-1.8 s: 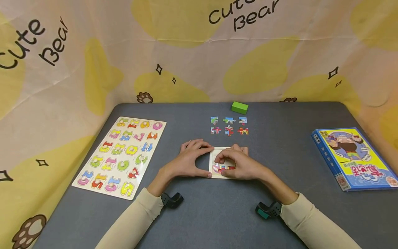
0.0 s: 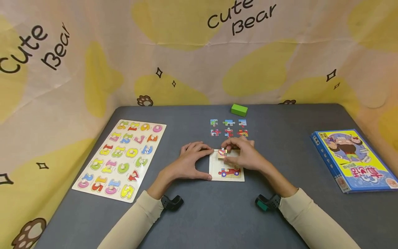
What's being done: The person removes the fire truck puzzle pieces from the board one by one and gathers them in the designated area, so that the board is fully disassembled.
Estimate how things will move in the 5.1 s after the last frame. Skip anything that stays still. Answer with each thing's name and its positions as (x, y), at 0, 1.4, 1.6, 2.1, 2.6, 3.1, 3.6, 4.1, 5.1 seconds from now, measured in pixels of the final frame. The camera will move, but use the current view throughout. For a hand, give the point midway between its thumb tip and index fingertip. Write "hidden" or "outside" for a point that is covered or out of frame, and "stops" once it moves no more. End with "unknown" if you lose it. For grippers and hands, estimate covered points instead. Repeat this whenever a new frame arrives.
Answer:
jigsaw piece with red and white stripes: (222, 154) (217, 143) stops
right hand: (221, 155) (217, 143) (217, 144) (215, 144) (218, 143) (225, 156) (226, 170) stops

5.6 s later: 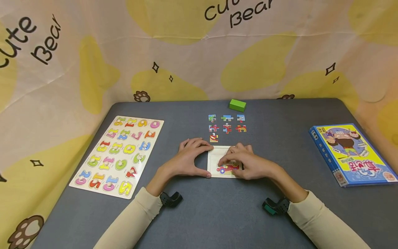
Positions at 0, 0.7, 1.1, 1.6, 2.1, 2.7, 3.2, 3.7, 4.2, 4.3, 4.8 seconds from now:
jigsaw edge piece with red truck body and wheel: (224, 169) (223, 169) (223, 169) (224, 169) (225, 165) (229, 146) (229, 140) stops
right hand: (224, 169) (224, 169) (224, 170) (222, 171) (222, 166) (227, 148) (227, 141) stops

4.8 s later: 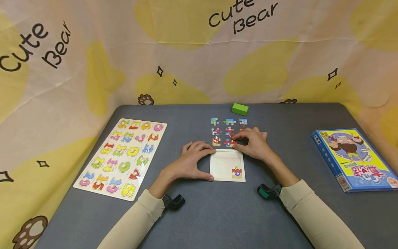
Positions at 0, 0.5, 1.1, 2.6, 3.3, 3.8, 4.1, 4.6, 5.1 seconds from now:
right hand: (231, 143) (232, 143) (235, 156) (233, 175) stops

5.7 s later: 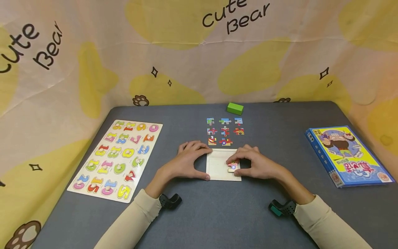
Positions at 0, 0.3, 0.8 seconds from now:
jigsaw corner piece with truck wheel: (233, 167) (235, 160) (241, 151)
right hand: (229, 170) (230, 163) (237, 154)

